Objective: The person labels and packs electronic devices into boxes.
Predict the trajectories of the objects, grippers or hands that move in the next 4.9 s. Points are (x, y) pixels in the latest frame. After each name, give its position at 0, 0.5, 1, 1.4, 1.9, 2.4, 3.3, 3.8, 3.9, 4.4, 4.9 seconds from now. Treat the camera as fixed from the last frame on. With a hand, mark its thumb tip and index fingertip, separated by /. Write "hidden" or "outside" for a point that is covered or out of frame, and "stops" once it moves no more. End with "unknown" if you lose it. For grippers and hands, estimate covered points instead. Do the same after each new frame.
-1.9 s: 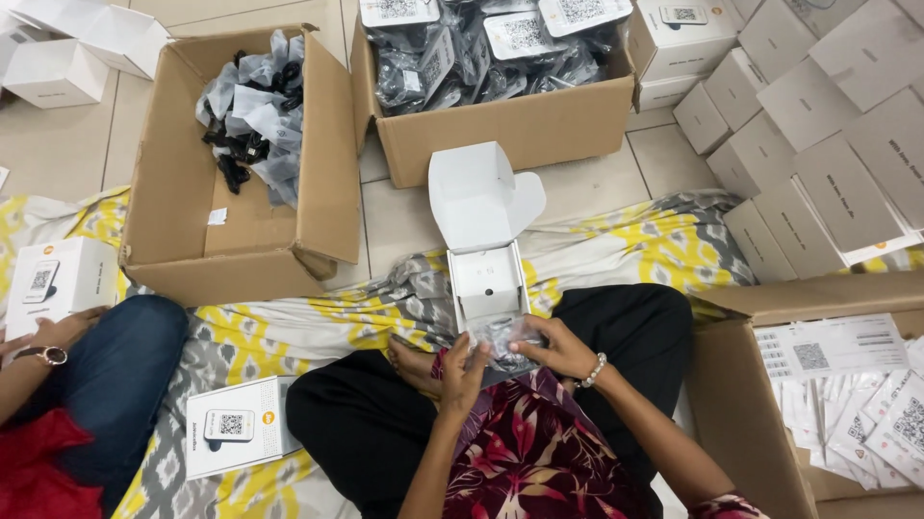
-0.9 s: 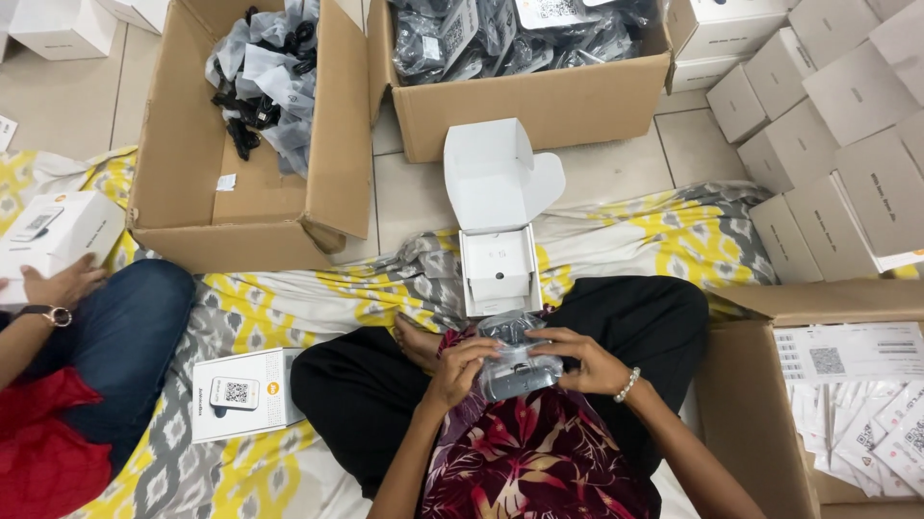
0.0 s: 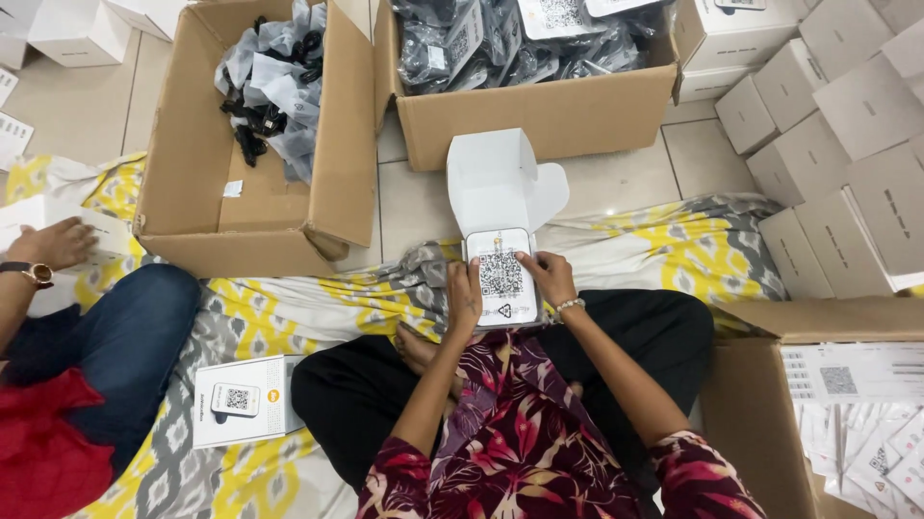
white QR code card: outside outside outside outside outside outside outside (717, 269) (615, 265) (502, 279) (499, 295)
left hand: (479, 261)/(476, 270) (477, 265)/(470, 276) (478, 266)/(473, 258) (506, 310)/(492, 282) (533, 325)/(518, 283) (660, 383)/(705, 378) (694, 417)/(714, 398) (619, 314)/(625, 301) (567, 295)/(566, 276) (479, 306)/(471, 300) (459, 254)/(448, 249)
right hand: (520, 255)/(531, 275) (515, 261)/(529, 273) (511, 262)/(515, 257) (516, 308)/(516, 277) (539, 311)/(537, 284) (904, 420)/outside outside (714, 311)/(715, 300) (626, 298)/(626, 287) (520, 305)/(538, 273) (565, 222)/(578, 217)

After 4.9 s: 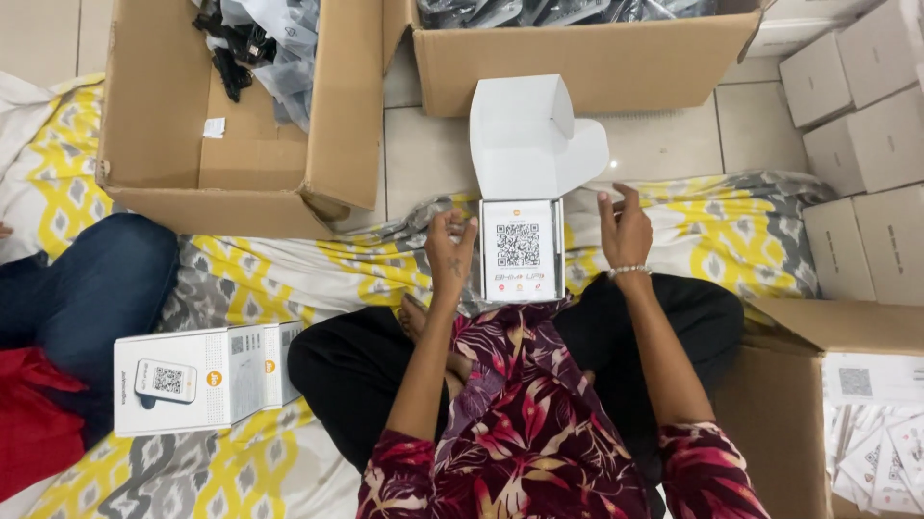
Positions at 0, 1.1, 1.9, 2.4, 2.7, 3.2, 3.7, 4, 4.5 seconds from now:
white product box with hinged lid: (520, 234) (523, 250) (521, 246) (521, 244) (514, 225) (515, 197) (509, 209) (510, 215) (507, 228)
left hand: (474, 222)/(462, 215) (488, 254)/(475, 228) (486, 257)/(478, 255) (492, 256)/(474, 236) (487, 247)/(485, 237) (485, 217)/(470, 202) (508, 259)/(480, 221) (509, 255)/(478, 231) (469, 289)/(460, 262)
right hand: (598, 195)/(613, 189) (562, 247)/(566, 238) (557, 246)/(563, 240) (553, 257)/(557, 246) (542, 240)/(546, 234) (537, 215)/(541, 207) (586, 160)/(570, 156) (518, 166)/(517, 177) (504, 237)/(507, 214)

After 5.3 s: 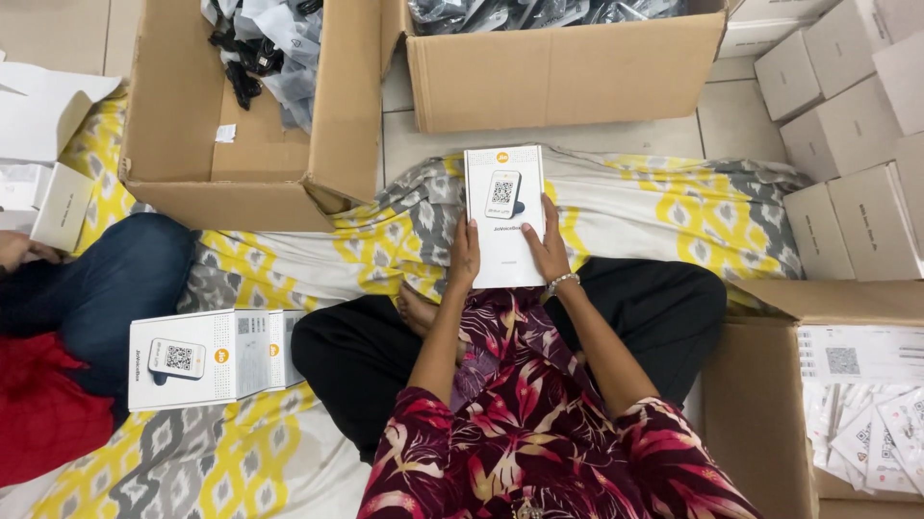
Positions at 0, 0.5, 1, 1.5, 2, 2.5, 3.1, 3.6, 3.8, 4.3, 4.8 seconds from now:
white product box with hinged lid: (505, 213) (510, 225) (509, 195) (511, 192) (511, 259) (622, 200) outside outside stops
left hand: (473, 218)/(467, 205) (467, 213)/(477, 222) (470, 167)/(465, 161) (480, 193)/(464, 166) (490, 264)/(468, 242) (530, 226)/(536, 213) (567, 293)/(557, 245) stops
right hand: (520, 225)/(543, 194) (559, 210)/(554, 199) (532, 193)/(547, 158) (539, 192)/(550, 172) (559, 250)/(551, 240) (642, 237)/(635, 222) outside outside outside outside outside

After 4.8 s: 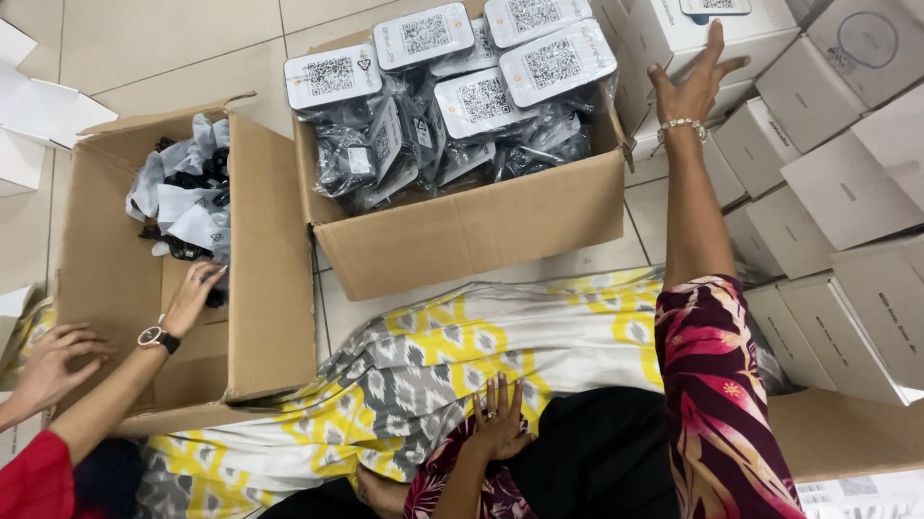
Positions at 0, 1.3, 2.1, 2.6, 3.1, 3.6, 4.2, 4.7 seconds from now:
white product box with hinged lid: outside outside outside (217, 499) (418, 334) (467, 341) (469, 338) (472, 329)
left hand: (536, 439)/(517, 381) (532, 432)/(517, 375) outside outside (309, 463)/(311, 439) (465, 455)/(447, 426) (415, 437)/(401, 417) (407, 429)/(402, 413)
right hand: (650, 71)/(722, 21) (567, 278)/(610, 266) outside/(283, 508) outside (400, 427)/(426, 369) (446, 362)/(441, 339) (484, 500)/(436, 444) (489, 478)/(440, 428)

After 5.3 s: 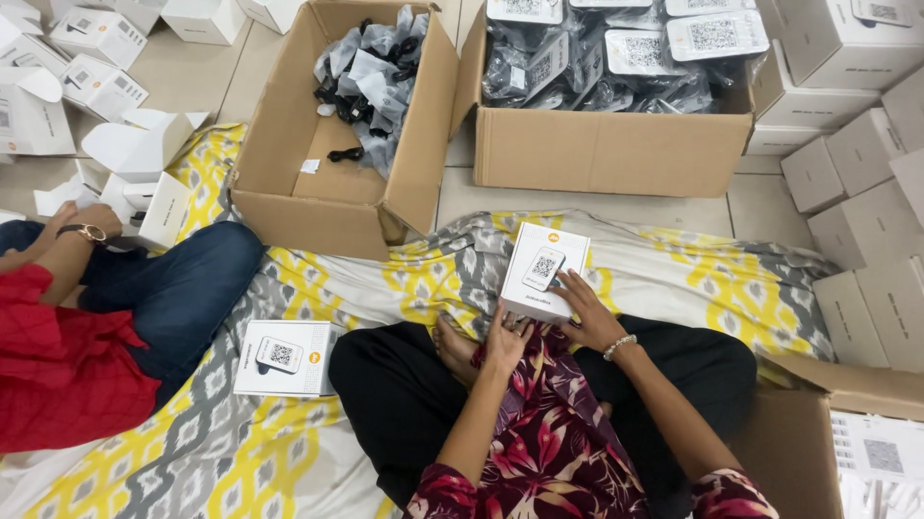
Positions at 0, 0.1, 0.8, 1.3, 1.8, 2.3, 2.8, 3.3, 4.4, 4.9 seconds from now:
plastic-wrapped QR code device: (716, 35) (716, 35) (716, 35) (716, 35) (716, 35) (716, 35) (716, 35) (716, 35) (721, 45) (732, 45)
left hand: (503, 304)/(502, 302) (505, 304)/(512, 303) (519, 292)/(516, 301) (503, 304)/(499, 303) (546, 313)/(538, 300) (557, 308)/(543, 272) (546, 315)/(541, 277) (563, 325)/(543, 270) (553, 313)/(551, 287) (555, 314)/(552, 285)
right hand: (558, 328)/(547, 287) (560, 323)/(551, 284) (551, 334)/(554, 279) (546, 352)/(543, 283) (546, 342)/(558, 278) (559, 301)/(577, 271) (618, 193)/(652, 180) (564, 272)/(589, 229) (731, 57)/(729, 73) (735, 45)/(768, 69)

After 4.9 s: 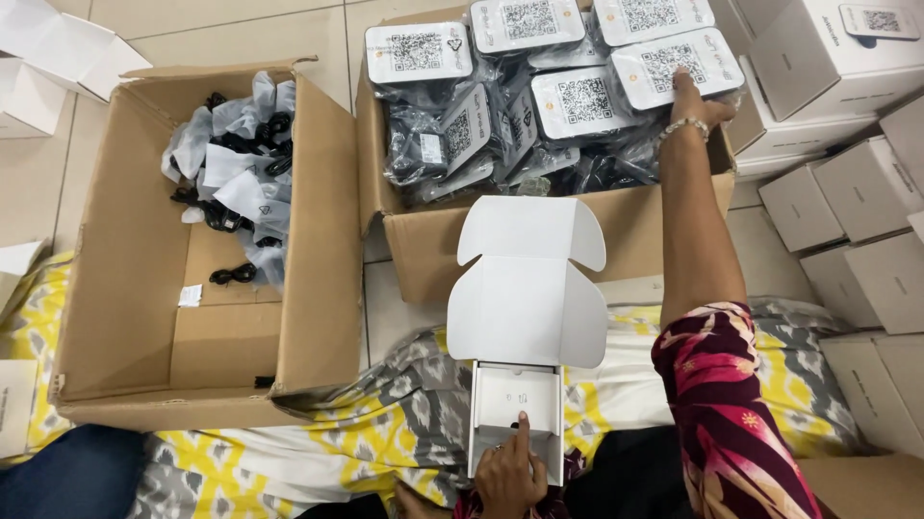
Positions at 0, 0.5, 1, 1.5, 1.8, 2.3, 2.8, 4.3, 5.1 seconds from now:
plastic-wrapped QR code device: (676, 68) (644, 320) outside outside outside outside outside (507, 483) (512, 470)
left hand: (529, 452)/(518, 412) (531, 458)/(518, 418) (434, 517)/(488, 481) outside outside outside outside (488, 428)/(474, 420) (500, 438)/(491, 400)
right hand: (681, 72)/(724, 94) (661, 309)/(669, 275) (574, 493)/(559, 452) outside outside outside outside (528, 432)/(547, 442) (518, 466)/(521, 423)

